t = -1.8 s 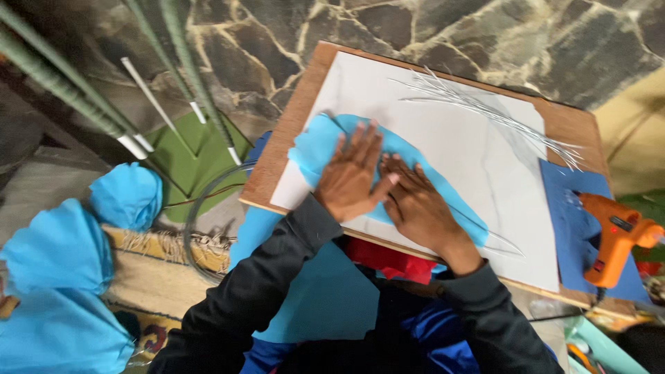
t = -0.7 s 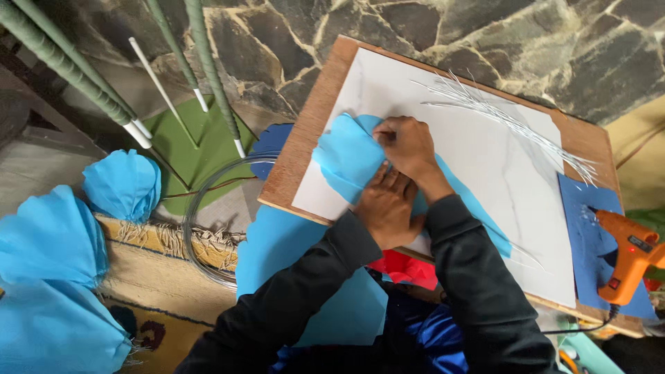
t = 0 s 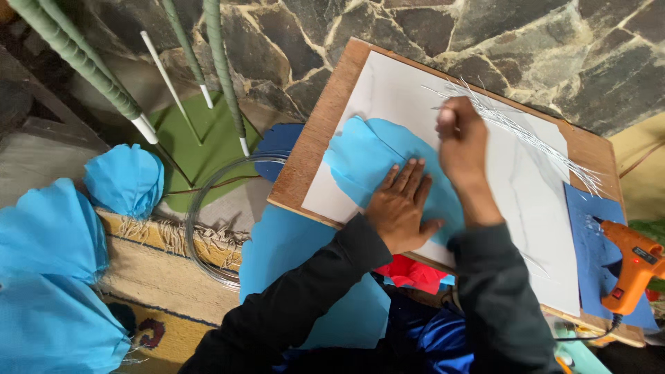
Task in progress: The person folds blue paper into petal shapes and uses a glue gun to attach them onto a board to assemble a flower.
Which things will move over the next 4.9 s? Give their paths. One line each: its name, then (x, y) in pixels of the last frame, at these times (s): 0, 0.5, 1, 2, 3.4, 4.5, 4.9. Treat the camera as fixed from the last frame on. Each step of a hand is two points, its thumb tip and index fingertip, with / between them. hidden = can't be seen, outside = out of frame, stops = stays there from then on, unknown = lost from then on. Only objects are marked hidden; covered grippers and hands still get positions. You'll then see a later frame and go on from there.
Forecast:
blue paper petal with wire ribs: (400, 175) (410, 184) (414, 182) (422, 186) (416, 185) (420, 184) (423, 186)
left hand: (441, 221)/(430, 177) (440, 219)/(452, 192) (435, 235)/(484, 236) (478, 262)/(499, 235) (485, 278)/(499, 234) (470, 273)/(463, 197) (449, 260)/(442, 178)
right hand: (450, 109)/(442, 114) (546, 270)/(532, 259) (533, 277)/(529, 263) (532, 280)/(533, 260) (541, 264)/(541, 288) (563, 255)/(568, 281) (570, 253)/(573, 280)

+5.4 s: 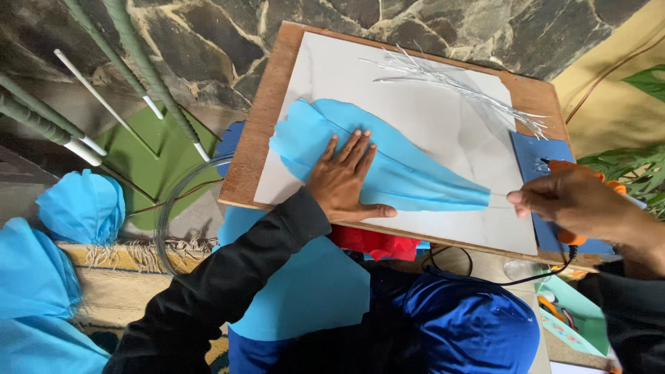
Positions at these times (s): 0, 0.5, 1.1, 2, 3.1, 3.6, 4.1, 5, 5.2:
blue paper petal with wire ribs: (372, 161) (366, 157) (375, 155) (384, 147) (401, 163) (432, 167) (504, 215) outside outside
left hand: (391, 216)/(375, 143) (390, 216)/(374, 143) (431, 237)/(414, 163) (453, 252)/(443, 179) (405, 219)/(379, 144) (355, 283)/(365, 225) (421, 267)/(372, 261) (489, 288)/(433, 280) (541, 335)/(537, 298)
right hand: (514, 199)/(521, 220) (515, 184)/(530, 210) (496, 207)/(501, 230) (500, 206)/(502, 228) (545, 191)/(552, 209) (556, 301)/(548, 305) (544, 364)/(533, 371) outside outside

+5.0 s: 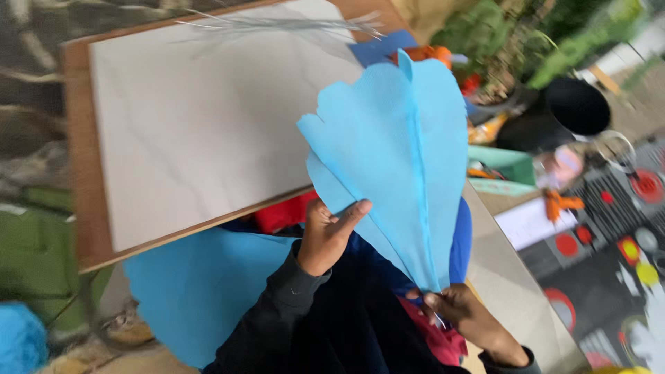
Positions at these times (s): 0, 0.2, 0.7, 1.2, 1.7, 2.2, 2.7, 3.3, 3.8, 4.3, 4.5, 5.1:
blue paper petal with wire ribs: (395, 161) (455, 167) (625, 208) (634, 243) (535, 303) (492, 293) (388, 286) (388, 286) (388, 286) hidden hidden hidden
flat blue scalloped paper petal: (208, 291) (208, 291) (208, 291) (208, 291) (208, 291) (208, 291) (208, 291) (201, 283) (244, 296) (228, 143) (241, 138) (242, 138)
left hand: (364, 207)/(318, 227) (406, 226)/(406, 192) (395, 259)/(391, 221) (377, 268)/(372, 236) (359, 275)/(355, 244) (335, 306)/(329, 294) (226, 309)/(236, 303) (250, 285)/(242, 250) (129, 328)/(119, 321) (156, 93)/(130, 105) (185, 96)/(159, 60) (92, 74)/(98, 87)
right hand: (425, 293)/(431, 324) (451, 303)/(458, 338) (531, 307)/(517, 315) (559, 340)/(545, 342) outside outside (360, 263)/(353, 259) (279, 267)/(275, 271) (317, 242)/(317, 243) (320, 111)/(324, 95) (322, 108)/(323, 86) (270, 10)/(264, 9)

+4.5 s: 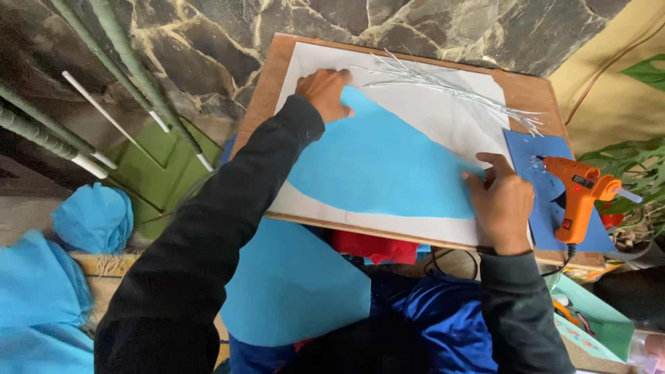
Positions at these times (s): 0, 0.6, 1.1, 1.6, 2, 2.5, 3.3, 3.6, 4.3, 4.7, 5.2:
single thin silver wire: hidden hidden hidden hidden (444, 60) (415, 87) (424, 97) (420, 101) (411, 109) (405, 128) (409, 140)
left hand: (352, 112)/(350, 77) (295, 67)/(293, 77) (302, 64)/(295, 76) (291, 51)/(297, 44) (363, 34)/outside (429, 42)/(428, 53) (433, 65)/(427, 36) (413, 75)/(426, 59) (410, 66)/(421, 44) (410, 42)/(422, 12) (413, 28)/(430, 11)
right hand: (468, 176)/(480, 158) (457, 75)/(452, 72) (434, 74)/(439, 70) outside (443, 30)/(435, 28) (416, 124)/(408, 123) (437, 215)/(440, 183) (438, 215)/(437, 187) (432, 227)/(428, 194) (410, 248)/(401, 216) (413, 267)/(399, 233)

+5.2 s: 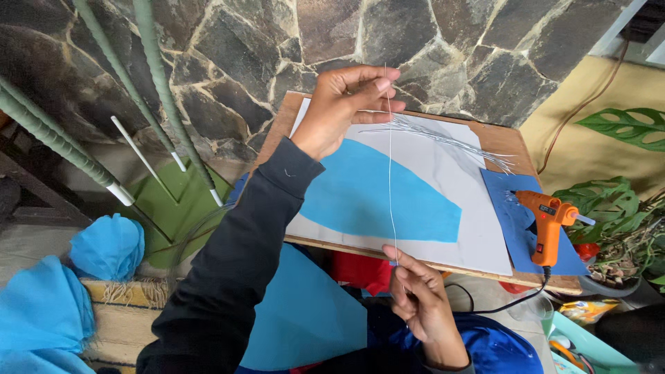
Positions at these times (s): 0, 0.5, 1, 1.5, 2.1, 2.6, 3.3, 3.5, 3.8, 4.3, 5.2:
single thin silver wire: (390, 164) (418, 167) (416, 165) (415, 168) (414, 170) (413, 172) (415, 172) (415, 172) (412, 169) (413, 170) (402, 170)
left hand: (385, 86)/(398, 76) (417, 121)/(419, 115) (416, 124)/(420, 117) (415, 126)/(418, 119) (412, 130)/(414, 124) (416, 154)/(418, 155) (421, 172)/(418, 166) (419, 175)/(417, 165) (414, 173)/(417, 163) (413, 188)/(419, 176) (402, 163)/(400, 152)
right hand: (399, 274)/(387, 246) (420, 211)/(420, 190) (415, 222)/(410, 198) (417, 225)/(417, 201) (417, 227)/(416, 202) (416, 222)/(416, 199) (422, 242)/(424, 219) (423, 242)/(423, 218) (422, 240)/(418, 220) (422, 238)/(418, 218) (423, 230)/(422, 215)

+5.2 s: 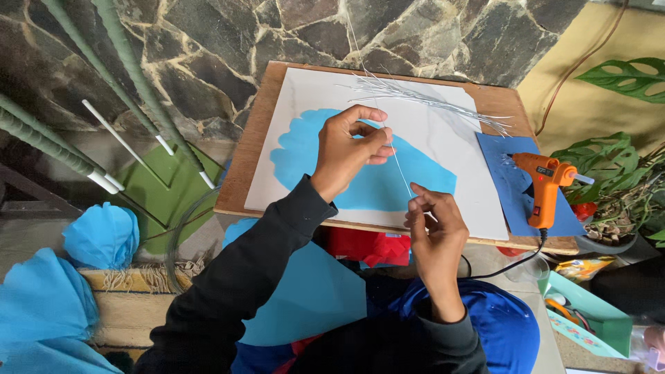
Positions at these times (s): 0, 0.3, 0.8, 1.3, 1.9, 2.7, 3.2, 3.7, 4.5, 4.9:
flat blue scalloped paper petal: (359, 168) (359, 168) (361, 162) (360, 155) (359, 155) (356, 156) (353, 152) (355, 159) stops
single thin silver wire: (390, 140) (403, 141) (395, 161) (387, 154) (386, 158) (384, 152) (386, 151) (383, 153) (384, 158) (390, 163)
left hand: (389, 132)/(387, 120) (375, 115)/(384, 108) (350, 170)/(355, 143) (356, 148)/(353, 126) (354, 149)/(358, 132) (355, 150)/(356, 131) (354, 150)/(351, 134) (354, 152)/(348, 134) (356, 152)/(355, 132) (358, 152)/(357, 129)
right hand: (414, 202)/(413, 187) (456, 187)/(448, 186) (468, 212)/(455, 194) (441, 208)/(428, 190) (441, 214)/(425, 190) (445, 211)/(426, 192) (448, 211)/(433, 193) (443, 209)/(425, 191) (442, 215)/(425, 193) (459, 216)/(442, 198)

